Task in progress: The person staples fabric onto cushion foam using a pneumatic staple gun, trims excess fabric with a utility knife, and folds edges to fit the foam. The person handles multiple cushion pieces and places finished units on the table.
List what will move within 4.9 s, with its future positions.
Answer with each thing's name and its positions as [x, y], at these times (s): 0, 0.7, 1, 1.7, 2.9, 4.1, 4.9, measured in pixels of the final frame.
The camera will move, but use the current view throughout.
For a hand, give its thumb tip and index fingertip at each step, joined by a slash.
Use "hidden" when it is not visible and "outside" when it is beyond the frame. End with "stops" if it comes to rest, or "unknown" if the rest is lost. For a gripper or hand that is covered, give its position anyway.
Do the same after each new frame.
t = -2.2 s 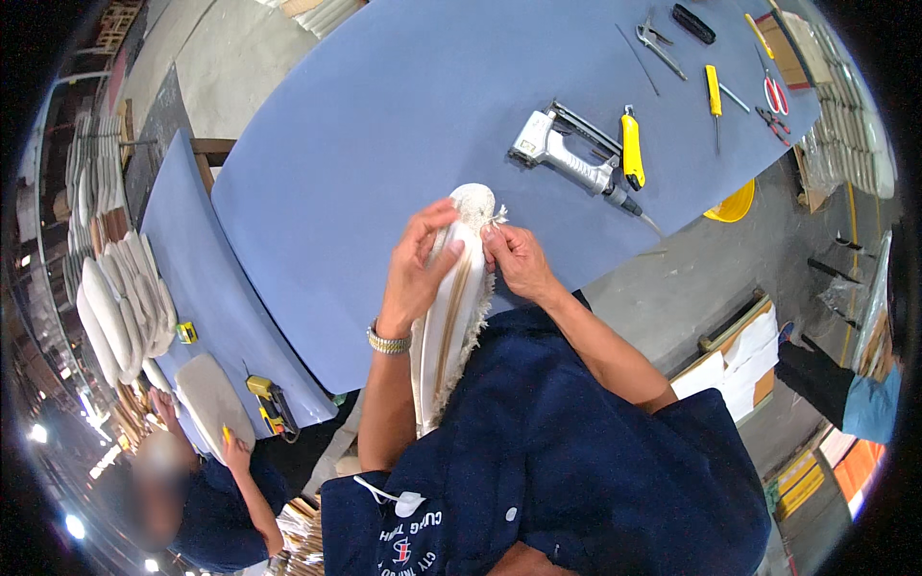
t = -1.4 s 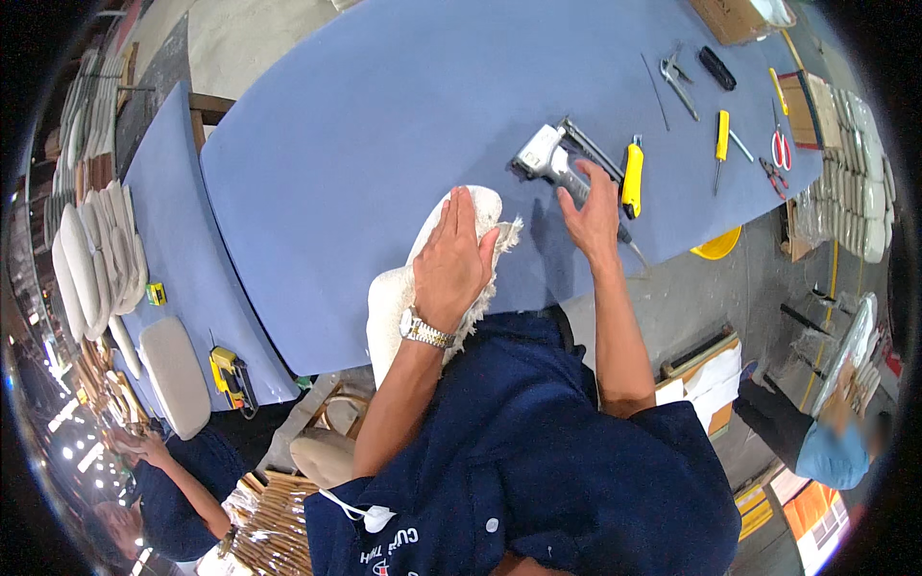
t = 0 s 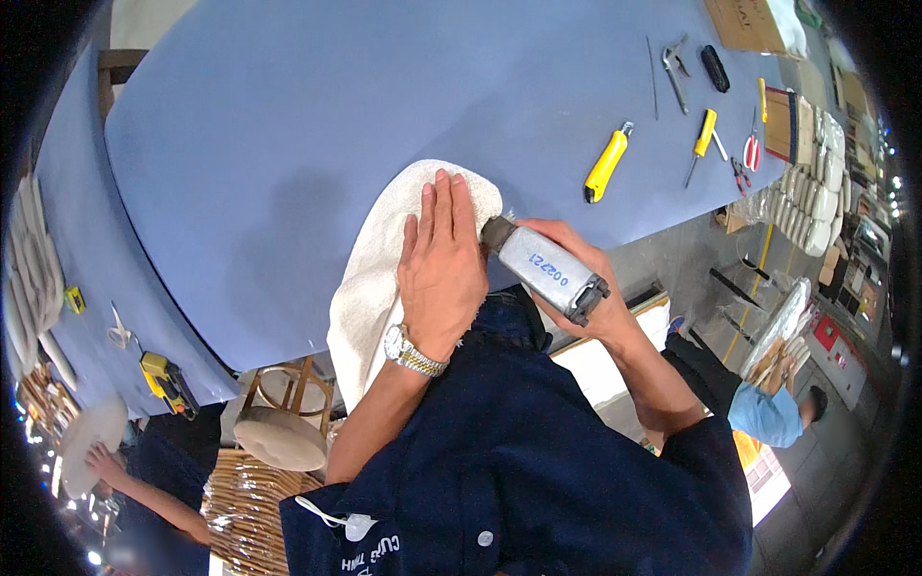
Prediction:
cream cushion with frayed fabric edge: [399, 281] [396, 275] [402, 267] [405, 286] [407, 322] [386, 301] [404, 275]
silver pneumatic staple gun: [545, 268] [524, 273] [524, 279] [551, 167] [553, 192] stops
yellow utility knife: [606, 163] [606, 163] [606, 163] [606, 163] [335, 300] [423, 232] [441, 264]
left hand: [469, 242]/[453, 178] [448, 241]/[435, 178] [452, 250]/[441, 186] [483, 232]/[442, 179] [325, 281]/[333, 236] [427, 273]/[413, 228] [440, 303]/[428, 261]
right hand: [529, 283]/[521, 226] [511, 296]/[511, 229] [517, 297]/[509, 229] [539, 169]/[565, 135] [465, 249]/[483, 241] [451, 213]/[452, 225] [479, 219]/[477, 230]

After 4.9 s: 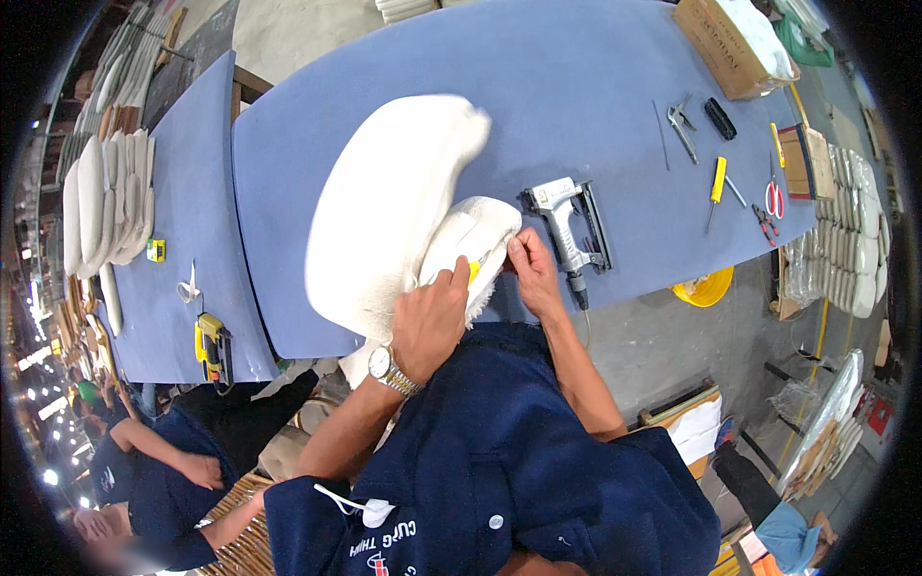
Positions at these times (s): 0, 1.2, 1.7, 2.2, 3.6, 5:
cream cushion with frayed fabric edge: [444, 274] [453, 288] [453, 288] [447, 307] [512, 267] [589, 153]
yellow utility knife: [474, 268] [553, 135] [568, 157] stops
left hand: [466, 293]/[462, 255] [547, 147]/[538, 118] [354, 270]/[346, 260] [366, 340]/[361, 339] [418, 277]/[417, 286] [357, 240]/[358, 186]
right hand: [509, 239]/[508, 252] [632, 272]/[629, 272] [711, 298]/[722, 298] [573, 238]/[562, 209] [642, 194]/[640, 179] [576, 219]/[584, 189]

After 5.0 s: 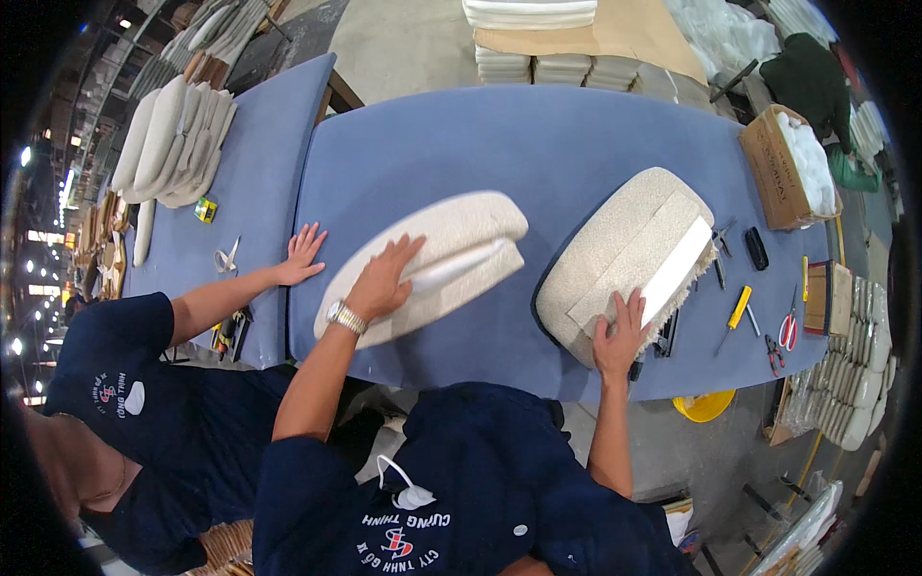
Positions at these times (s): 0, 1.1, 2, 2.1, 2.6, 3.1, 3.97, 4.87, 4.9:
cream cushion with frayed fabric edge: [630, 264] [627, 271] [627, 271] [627, 271] [617, 230] [549, 184] stops
cream cushion with straight fabric flap: [425, 266] [489, 385] [472, 367] [476, 369] [481, 358] [482, 356] [481, 361] [467, 363] [467, 362]
silver pneumatic staple gun: [664, 334] [664, 334] [664, 334] [664, 334] [664, 334] [664, 334] [636, 313] [578, 402] [574, 403]
left hand: [405, 284]/[420, 237] [501, 399]/[503, 337] [511, 355]/[520, 303] [520, 353]/[523, 300] [512, 358]/[526, 310] [502, 362]/[527, 312] [522, 360]/[539, 317] [506, 384]/[522, 358] [506, 392]/[521, 373]
right hand: [602, 320]/[616, 294] [562, 360]/[530, 331] [642, 330]/[667, 320] [645, 344]/[665, 341] [589, 266]/[605, 251] [561, 250]/[569, 235] [643, 314]/[658, 300] [559, 400]/[575, 381] [563, 396]/[579, 376]

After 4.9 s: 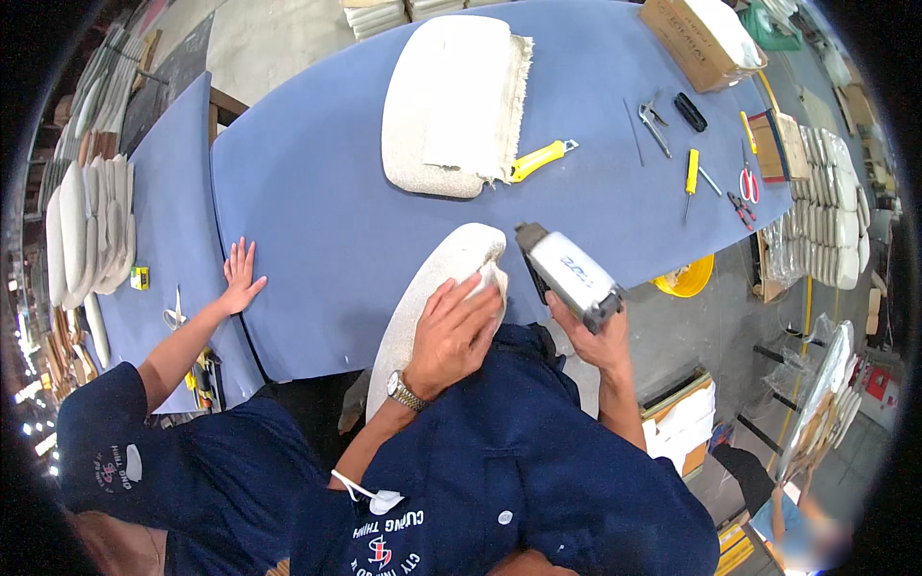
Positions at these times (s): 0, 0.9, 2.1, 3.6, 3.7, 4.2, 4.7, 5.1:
cream cushion with straight fabric flap: [435, 305] [438, 313] [449, 307] [443, 306] [443, 304] [449, 304] [450, 302] [449, 291]
silver pneumatic staple gun: [569, 276] [538, 298] [539, 286] [530, 285] [534, 290] [524, 295] stops
left hand: [486, 320]/[494, 294] [502, 224]/[511, 235] [475, 284]/[485, 241] [476, 287]/[490, 275] [477, 285]/[489, 266] [471, 276]/[482, 229] [473, 279]/[484, 234] [476, 276]/[489, 234]
right hand: [547, 302]/[556, 276] [522, 313]/[524, 292] [519, 312]/[527, 282] [523, 311]/[526, 283] [523, 315]/[526, 288] [511, 310]/[516, 289] [511, 308]/[516, 282] [516, 311]/[519, 281]

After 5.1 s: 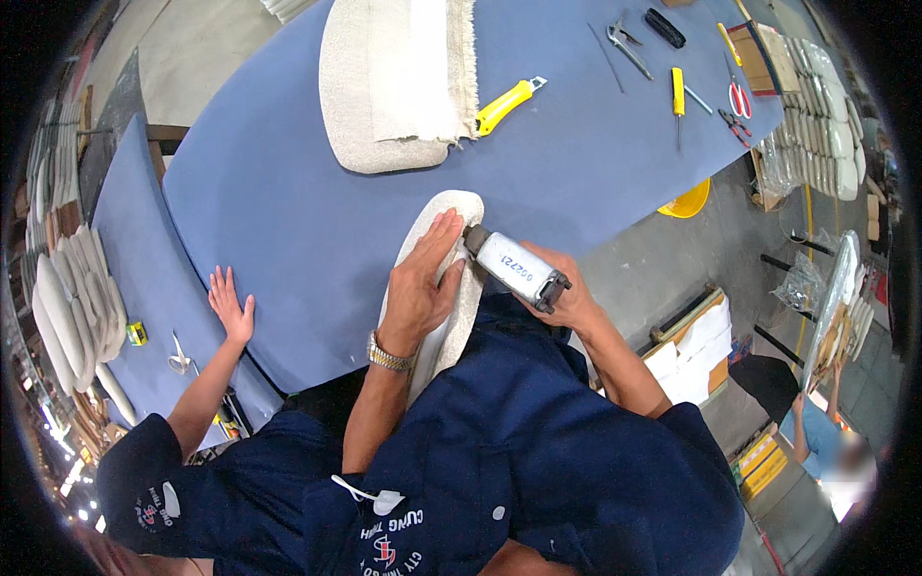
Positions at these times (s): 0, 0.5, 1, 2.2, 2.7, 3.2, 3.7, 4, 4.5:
cream cushion with straight fabric flap: [432, 288] [432, 295] [440, 308] [377, 285] [367, 228] [378, 211] [361, 276] [371, 278] [360, 299]
silver pneumatic staple gun: [516, 268] [516, 250] [582, 151] [587, 164] stops
left hand: [458, 264]/[462, 217] [459, 258]/[445, 208] [469, 275]/[431, 231] [360, 373]/[358, 355] [369, 310]/[367, 301] [371, 303]/[370, 298] [343, 380]/[332, 377] [345, 369]/[338, 372] [330, 408]/[339, 380]
right hand: [510, 292]/[506, 258] [511, 275]/[508, 248] [579, 165]/[590, 140] [328, 94]/[323, 78] [392, 227]/[389, 161] [381, 135]/[389, 144] [404, 244]/[411, 256] [434, 213]/[428, 206] [332, 149]/[343, 157]

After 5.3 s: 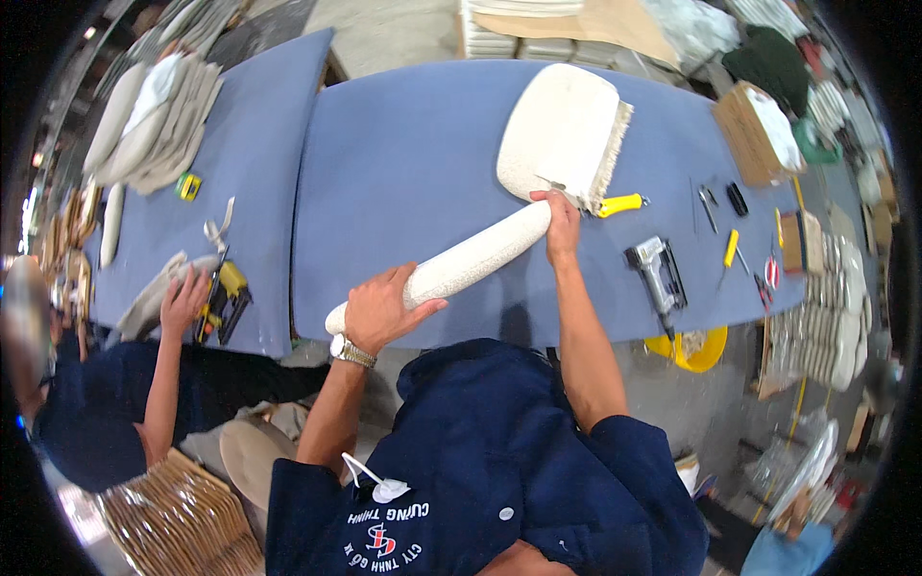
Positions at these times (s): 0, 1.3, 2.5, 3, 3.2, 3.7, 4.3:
cream cushion with straight fabric flap: [449, 269] [534, 340] [684, 484] [690, 533] [662, 560] [637, 565] [517, 400]
left hand: [445, 304]/[411, 267] [432, 236]/[442, 240] [718, 411]/[708, 419] [714, 538]/[703, 550] outside outside [498, 466]/[477, 458]
right hand: [550, 191]/[531, 196] [596, 389]/[592, 382] [655, 532]/[651, 532] [654, 525]/[647, 549] [654, 504]/[641, 530] [664, 519]/[622, 534] [569, 375]/[548, 370]

